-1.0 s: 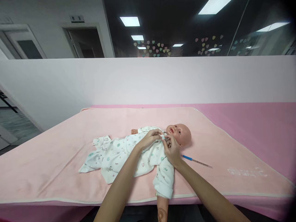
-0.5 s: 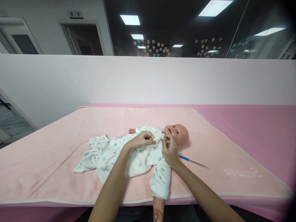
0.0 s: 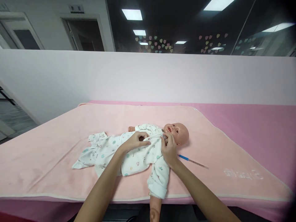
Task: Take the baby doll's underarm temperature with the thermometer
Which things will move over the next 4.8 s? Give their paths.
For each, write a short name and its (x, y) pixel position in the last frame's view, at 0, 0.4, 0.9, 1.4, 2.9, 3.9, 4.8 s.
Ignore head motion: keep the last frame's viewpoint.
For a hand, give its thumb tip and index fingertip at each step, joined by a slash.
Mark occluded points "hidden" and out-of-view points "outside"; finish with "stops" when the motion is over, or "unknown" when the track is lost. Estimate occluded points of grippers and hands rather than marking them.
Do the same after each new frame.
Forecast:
left hand: (151, 142)/(144, 143) (152, 146)/(152, 142) (152, 144)/(150, 140) (147, 145)/(148, 140) (140, 147)/(140, 146) (140, 147)/(140, 145) (138, 148)/(139, 143)
right hand: (164, 137)/(163, 134) (156, 140)/(149, 137) (153, 142)/(151, 141) (153, 141)/(150, 142) (154, 140)/(150, 137) (146, 142)/(147, 143) (145, 144)/(146, 144)

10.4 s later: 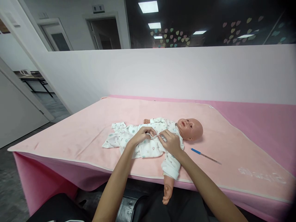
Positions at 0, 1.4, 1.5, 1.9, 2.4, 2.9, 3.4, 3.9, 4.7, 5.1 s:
left hand: (151, 138)/(156, 135) (156, 140)/(157, 134) (156, 140)/(157, 133) (156, 138)/(156, 133) (155, 138)/(156, 133) (155, 138)/(156, 133) (151, 138)/(156, 134) (151, 137)/(155, 134) (150, 129)/(149, 127) (149, 129)/(147, 127)
right hand: (159, 136)/(160, 136) (160, 135)/(161, 136) (160, 135)/(161, 136) (160, 135)/(160, 136) (160, 134)/(160, 136) (160, 134)/(161, 136) (161, 134)/(162, 136) (161, 134)/(162, 136) (188, 146)/(187, 139) (216, 166)/(214, 164)

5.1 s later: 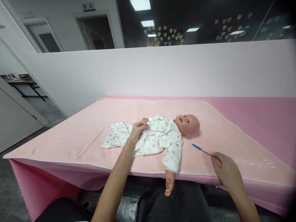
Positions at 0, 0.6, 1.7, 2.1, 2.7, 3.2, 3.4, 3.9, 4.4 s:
blue-capped pen-like thermometer: (206, 152) (197, 142) (202, 123) (190, 131) (211, 134) (198, 144) (199, 147) stops
left hand: (148, 127)/(146, 126) (143, 120)/(146, 123) (148, 123)/(151, 125) (153, 128)/(153, 130) (154, 128)/(154, 129) (175, 123)/(174, 124) (174, 127)/(174, 126) (168, 126)/(170, 126) (169, 126)/(171, 126)
right hand: (213, 158)/(211, 156) (202, 130)/(211, 144) (201, 122)/(210, 137) (198, 126)/(206, 138) (204, 132)/(212, 145) (207, 139)/(209, 150) (208, 138)/(211, 146) (170, 127)/(166, 121) (173, 126)/(172, 120)

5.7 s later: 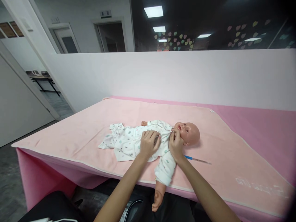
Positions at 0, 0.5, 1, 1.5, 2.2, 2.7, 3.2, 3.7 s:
left hand: (159, 138)/(160, 136) (159, 137)/(161, 136) (160, 138)/(160, 136) (160, 138)/(160, 135) (158, 136)/(159, 133) (149, 141)/(149, 137) (147, 140)/(148, 137) (145, 139)/(145, 137)
right hand: (173, 132)/(171, 130) (164, 139)/(160, 134) (164, 137)/(161, 136) stops

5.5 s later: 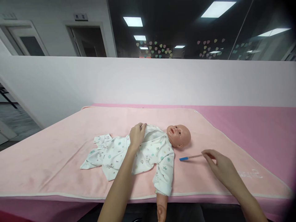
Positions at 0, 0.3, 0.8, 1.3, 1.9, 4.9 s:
blue-capped pen-like thermometer: (193, 157) (165, 130) hidden hidden hidden hidden
right hand: (204, 154)/(201, 153) (175, 129)/(171, 128) (158, 127)/(157, 129) (171, 138)/(166, 137) (181, 125)/(178, 124) (181, 126)/(178, 125)

